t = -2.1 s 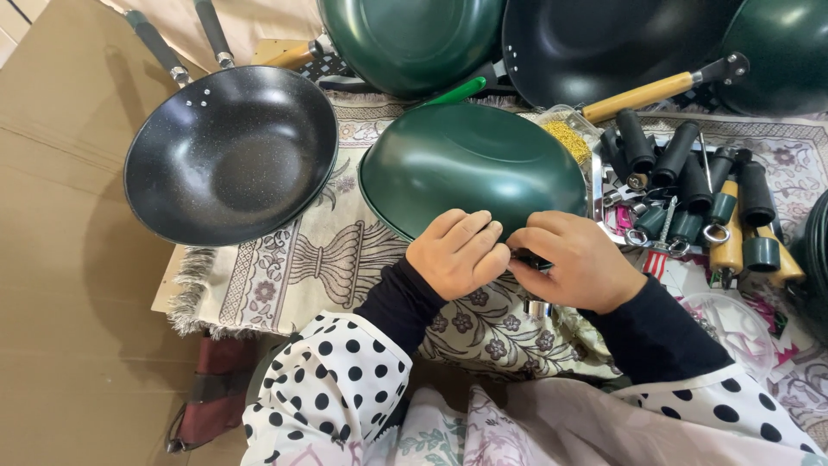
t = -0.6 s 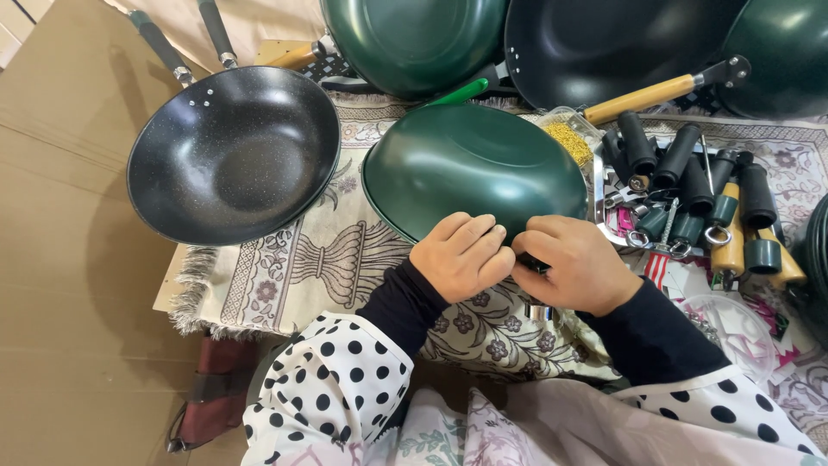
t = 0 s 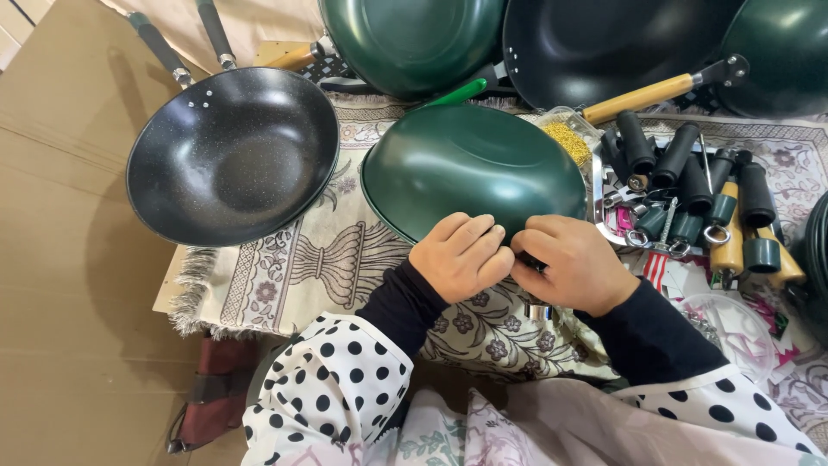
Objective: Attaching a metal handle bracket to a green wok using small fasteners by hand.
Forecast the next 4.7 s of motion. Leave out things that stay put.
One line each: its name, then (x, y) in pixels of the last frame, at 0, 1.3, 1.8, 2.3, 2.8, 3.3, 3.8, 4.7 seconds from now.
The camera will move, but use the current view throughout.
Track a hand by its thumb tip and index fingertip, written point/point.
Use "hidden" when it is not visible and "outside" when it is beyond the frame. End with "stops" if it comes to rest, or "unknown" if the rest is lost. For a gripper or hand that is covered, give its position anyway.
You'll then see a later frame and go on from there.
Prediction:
metal handle bracket: (534, 298) (534, 299) (534, 299) (532, 296) (526, 285) (527, 283) (530, 284) (531, 272)
right hand: (509, 256)/(518, 253) (509, 255)/(518, 254) (508, 256)/(519, 255) (513, 260)/(516, 253) (515, 250)/(509, 246) (515, 248)/(511, 247) (512, 249)/(512, 243) (519, 241)/(512, 245)

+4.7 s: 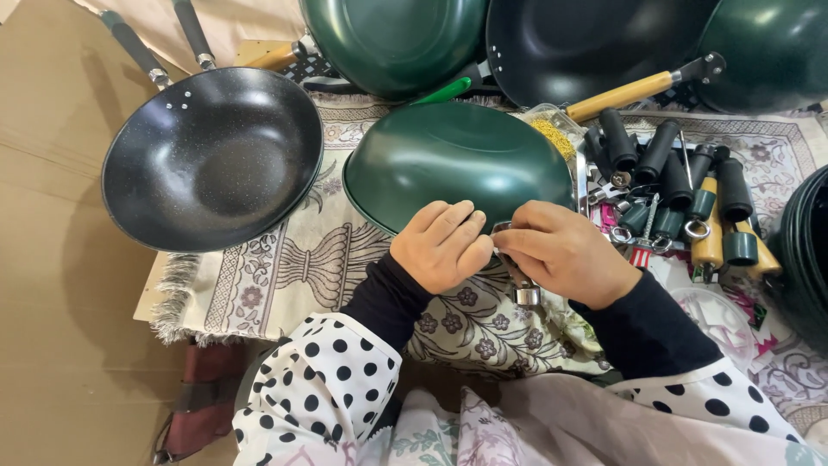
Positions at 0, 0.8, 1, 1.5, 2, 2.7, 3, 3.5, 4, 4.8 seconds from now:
green wok without handle: (457, 166) (457, 165) (458, 164) (459, 166) (453, 167) (456, 169) (460, 170) (457, 175) (454, 176) (475, 204)
metal handle bracket: (516, 271) (524, 275) (524, 276) (525, 277) (518, 267) (512, 250) (513, 251) (516, 261) (499, 254) (489, 284)
left hand: (494, 238)/(481, 239) (497, 237)/(484, 240) (498, 237)/(484, 241) (497, 238)/(484, 240) (496, 238)/(484, 239) (493, 221)/(495, 223) (492, 220)/(493, 225) (492, 234)/(498, 229) (468, 232)/(483, 222) (479, 278)/(496, 245)
right hand: (504, 240)/(497, 244) (505, 238)/(504, 235) (502, 240)/(505, 234) (501, 240)/(503, 235) (511, 240)/(506, 236) (597, 226)/(584, 183) (589, 225)/(582, 192) (537, 251)/(546, 190) (526, 236)/(547, 181) (711, 264)/(716, 242)

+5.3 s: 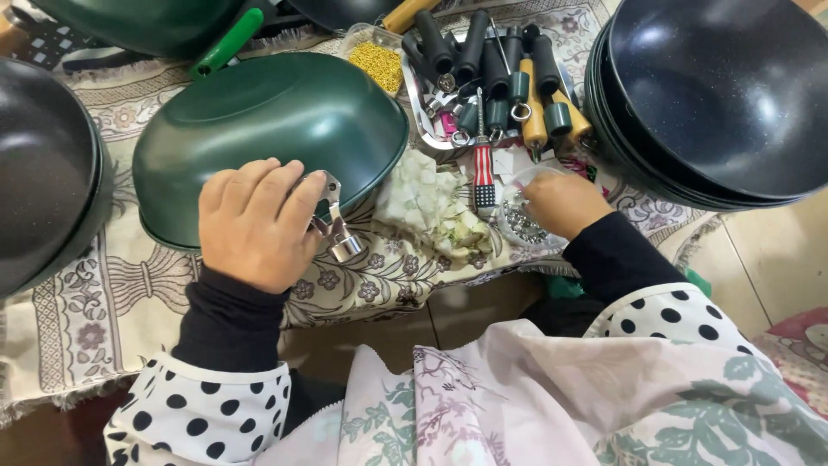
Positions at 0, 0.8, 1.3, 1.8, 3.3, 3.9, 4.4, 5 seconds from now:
green wok without handle: (268, 140) (241, 136) (227, 133) (232, 126) (242, 115) (237, 115) (211, 125) (189, 135)
metal handle bracket: (334, 220) (328, 202) (297, 207) (290, 204) (273, 179) (269, 189) (274, 192) (281, 193)
left hand: (301, 209)/(319, 173) (301, 189)/(307, 163) (265, 198)/(283, 164) (259, 195)/(281, 164) (252, 154)/(268, 139) (241, 142)/(253, 148) (243, 177)/(261, 154) (252, 165)/(260, 168)
right hand: (527, 204)/(532, 200) (381, 199)/(378, 185) (321, 178)/(315, 156) (300, 174)/(298, 158) (421, 229)/(406, 214) (550, 217)/(548, 224) (539, 213)/(535, 217) (509, 199)/(517, 189)

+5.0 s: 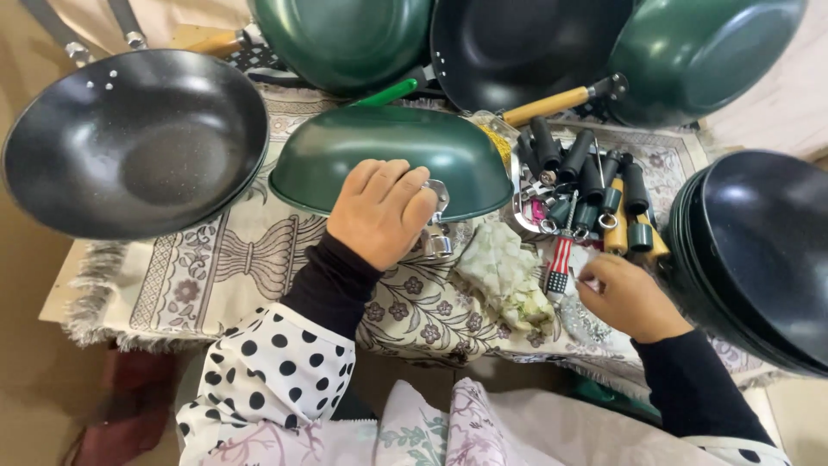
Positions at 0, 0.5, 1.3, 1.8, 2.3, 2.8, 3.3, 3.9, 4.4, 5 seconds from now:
green wok without handle: (391, 158) (371, 159) (363, 160) (364, 161) (365, 159) (364, 158) (367, 157) (367, 159) (367, 157) (376, 154)
metal handle bracket: (436, 220) (436, 235) (431, 237) (433, 238) (435, 241) (431, 238) (434, 242) (432, 240) stops
small metal nut: hidden (459, 212) (435, 212) (436, 209) (435, 208) (434, 207) hidden hidden (436, 208) (432, 209)
left hand: (427, 193)/(426, 196) (435, 197)/(427, 205) (428, 198)/(420, 202) (430, 201)/(423, 205) (428, 203)/(424, 207) (423, 201)/(421, 203) (430, 204)/(426, 206) (426, 203)/(422, 205) (425, 204)/(425, 203) (422, 209)/(424, 201)
right hand: (576, 286)/(585, 280) (466, 211)/(466, 209) (439, 213)/(438, 212) (436, 212)/(436, 208) (434, 210)/(447, 205) (441, 207)/(436, 205) (437, 211)/(438, 204) (438, 212)/(439, 196) (441, 209)/(431, 203) (436, 211)/(434, 209)

